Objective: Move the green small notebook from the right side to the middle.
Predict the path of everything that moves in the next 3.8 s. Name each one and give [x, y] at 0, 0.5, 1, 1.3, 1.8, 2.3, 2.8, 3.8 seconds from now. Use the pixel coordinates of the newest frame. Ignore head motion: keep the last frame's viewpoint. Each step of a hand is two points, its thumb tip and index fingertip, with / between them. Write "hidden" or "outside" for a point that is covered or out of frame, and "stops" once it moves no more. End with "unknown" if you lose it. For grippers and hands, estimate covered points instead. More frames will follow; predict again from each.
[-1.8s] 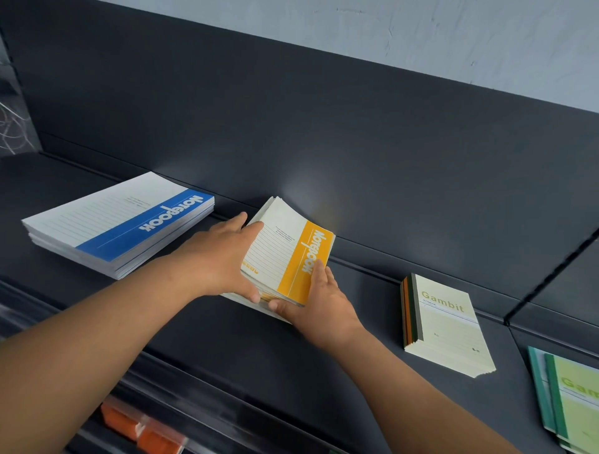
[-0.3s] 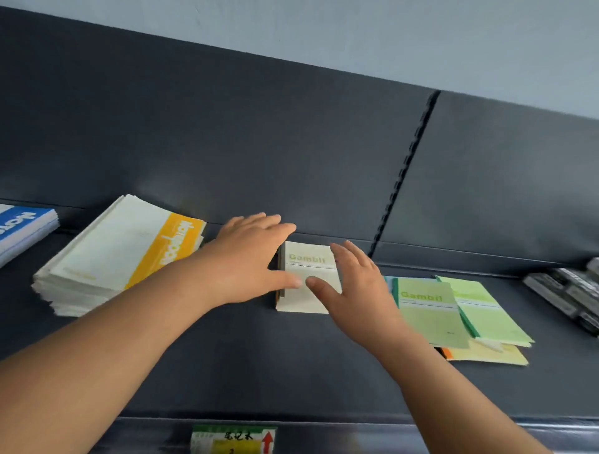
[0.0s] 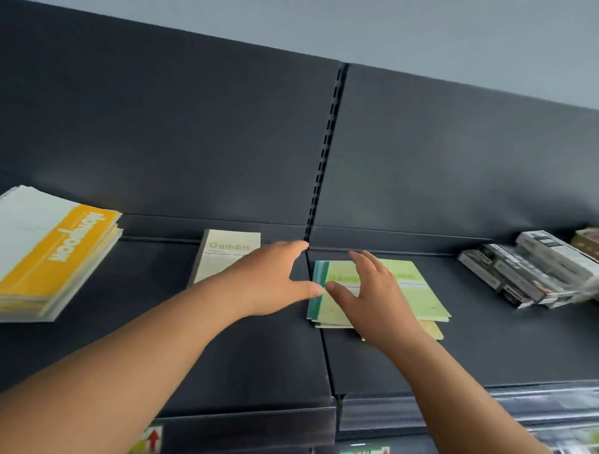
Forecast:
bunch of small green Gambit notebooks: [374, 293] [336, 294] [341, 278] [358, 282] [353, 294] [355, 291] [357, 268] [351, 273]
left hand: [325, 286]/[310, 237] [356, 285]/[327, 277] [361, 268]/[355, 264] [384, 274]/[376, 271] [384, 278]/[360, 275] [382, 285]/[364, 273] [375, 280]/[376, 243] [367, 287]/[368, 241]
right hand: [327, 277]/[351, 247] [385, 299]/[392, 270] [423, 282]/[413, 263] [437, 271]/[432, 262] [405, 285]/[406, 267] [404, 292]/[409, 264] [400, 288]/[399, 254] [401, 292]/[388, 252]

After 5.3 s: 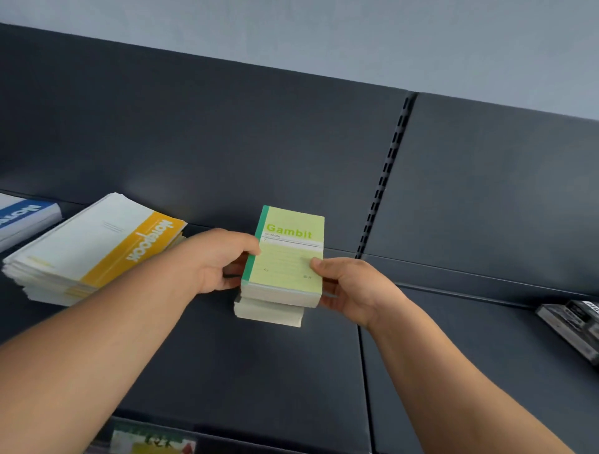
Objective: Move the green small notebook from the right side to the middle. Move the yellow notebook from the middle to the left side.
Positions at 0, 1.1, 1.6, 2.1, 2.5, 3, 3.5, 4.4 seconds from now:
stack of yellow-and-white notebooks: [98, 245] [98, 245] [98, 245] [98, 245] [98, 245] [98, 245] [98, 245] [165, 255]
left hand: [255, 257]/[266, 255] [274, 254]/[261, 263] [253, 300]/[251, 284] [254, 305]/[249, 289] [252, 299]/[247, 290] [251, 316]/[242, 293] [211, 305]/[191, 256] [48, 217]/[36, 211]
right hand: [308, 265]/[303, 266] [287, 257]/[300, 269] [287, 311]/[291, 300] [288, 305]/[297, 311] [289, 303]/[301, 311] [277, 320]/[296, 290] [245, 309]/[285, 259] [126, 252]/[175, 251]

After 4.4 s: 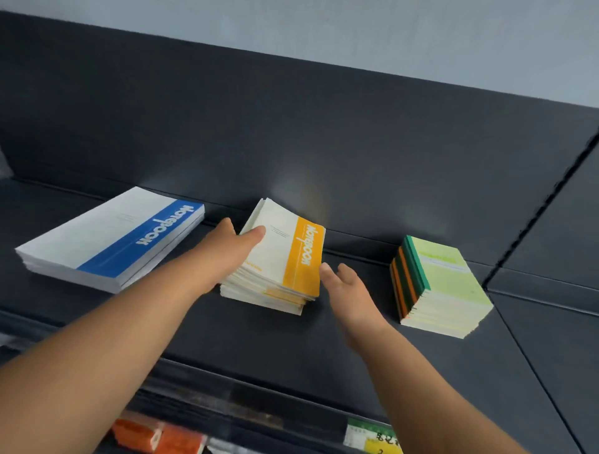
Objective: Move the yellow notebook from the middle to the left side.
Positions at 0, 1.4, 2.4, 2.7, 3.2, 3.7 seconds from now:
left hand: [263, 225]/[232, 217] [264, 243]/[264, 203] [247, 250]/[268, 215] [261, 225]/[265, 201] [262, 222]/[261, 192] [270, 224]/[272, 203]
right hand: [323, 259]/[342, 258] [285, 252]/[308, 244] [291, 228]/[324, 237] [295, 227]/[314, 235] [295, 226]/[314, 235] [297, 231]/[328, 237]

